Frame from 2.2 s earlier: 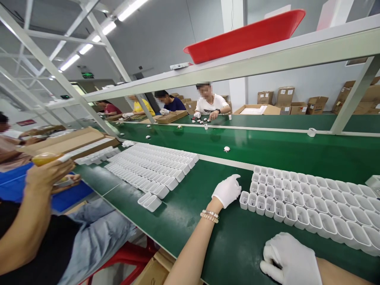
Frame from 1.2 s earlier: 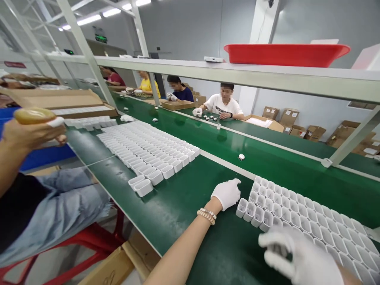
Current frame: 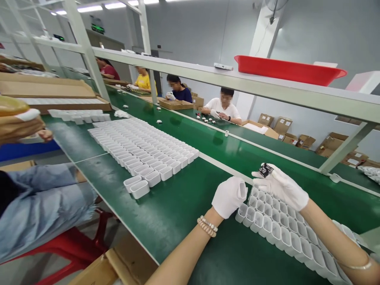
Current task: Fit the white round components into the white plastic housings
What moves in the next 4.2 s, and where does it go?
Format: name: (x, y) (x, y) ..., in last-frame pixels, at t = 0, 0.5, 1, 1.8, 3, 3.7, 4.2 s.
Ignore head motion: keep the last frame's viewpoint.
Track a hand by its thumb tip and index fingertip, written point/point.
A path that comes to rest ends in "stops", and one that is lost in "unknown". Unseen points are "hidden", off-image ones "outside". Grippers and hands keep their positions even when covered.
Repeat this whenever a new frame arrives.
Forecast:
white plastic housing: (242, 191) (256, 216) (255, 212) (256, 214) (254, 213) (253, 220) (263, 215)
white round component with circuit board: (265, 170) (279, 214) (276, 212) (273, 212) (265, 210) (266, 215) hidden
left hand: (243, 187)/(241, 187) (260, 214)/(258, 210) (258, 210)/(258, 206) (258, 210)/(256, 208) (256, 208)/(256, 207) (258, 215)/(259, 211) (269, 230)/(263, 197)
right hand: (270, 171)/(261, 167) (271, 227)/(262, 201) (269, 222)/(265, 204) (267, 223)/(267, 207) (260, 237)/(260, 197) (259, 238)/(251, 215) (258, 217)/(260, 220)

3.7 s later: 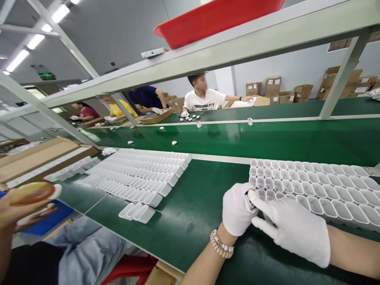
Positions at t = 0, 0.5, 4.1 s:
white plastic housing: (249, 202) (258, 193) hidden
left hand: (253, 195)/(253, 191) (269, 205)/(254, 176) (241, 187)/(236, 182)
right hand: (258, 217)/(246, 198) (252, 199)/(255, 200) unknown

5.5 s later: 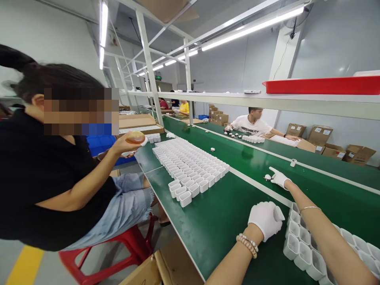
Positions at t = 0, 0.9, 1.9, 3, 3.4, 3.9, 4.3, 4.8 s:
white plastic housing: (278, 214) (343, 233) (338, 229) (353, 238) outside (362, 273) (366, 226) outside
white round component with circuit board: (268, 177) (322, 229) (321, 235) (319, 236) hidden hidden hidden hidden
left hand: (280, 223)/(274, 215) (295, 229)/(302, 211) (295, 233)/(304, 218) (306, 243)/(300, 221) (320, 268)/(316, 232) (320, 284)/(301, 268) (301, 258)/(293, 223) (297, 246)/(291, 240)
right hand: (268, 172)/(267, 170) (321, 236)/(309, 215) (322, 242)/(309, 237) (306, 245)/(310, 245) (321, 252)/(321, 264) (311, 271)/(298, 256) (325, 213)/(323, 211) (313, 197)/(315, 196)

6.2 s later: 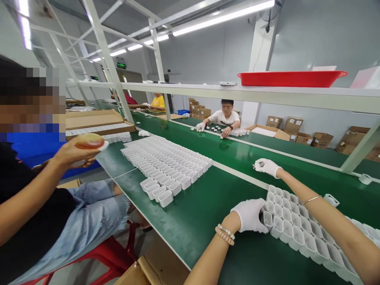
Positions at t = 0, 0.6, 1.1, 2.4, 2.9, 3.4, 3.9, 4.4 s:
white plastic housing: (268, 219) (271, 215) (277, 217) (277, 220) (279, 223) (280, 221) (285, 224) (287, 241)
white round component with circuit board: (256, 165) (313, 220) (315, 213) (306, 217) (309, 221) (322, 216) (318, 219) hidden
left hand: (269, 236)/(266, 214) (275, 226)/(271, 213) (277, 226)/(284, 211) (275, 225)/(286, 214) (279, 228)/(288, 217) (287, 232)/(287, 213) (289, 235)/(293, 217) (288, 245)/(286, 241)
right hand: (253, 164)/(252, 164) (299, 230)/(292, 209) (295, 228)/(286, 210) (289, 231)/(286, 229) (287, 236)/(282, 223) (288, 233)/(287, 211) (286, 234)/(289, 231) (292, 244)/(290, 248)

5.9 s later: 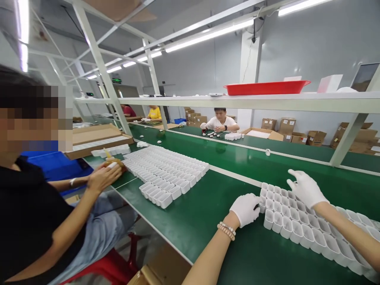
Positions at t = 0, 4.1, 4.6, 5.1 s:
white plastic housing: (262, 203) (255, 200) (250, 195) (248, 197)
left hand: (259, 208)/(259, 207) (258, 209)/(252, 192) (251, 202)/(249, 185) (250, 203)/(248, 184)

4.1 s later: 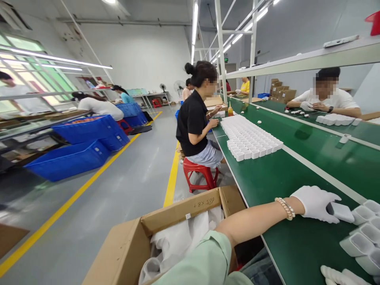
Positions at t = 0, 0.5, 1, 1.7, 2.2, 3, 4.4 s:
white plastic housing: (341, 211) (334, 201) (330, 201) (328, 206) (329, 201) (332, 204) (329, 198)
left hand: (341, 223)/(339, 200) (333, 209)/(338, 189) (329, 209)/(336, 188) (324, 213)/(335, 199) (328, 208)/(338, 189) (330, 209)/(334, 199) (325, 202)/(327, 193)

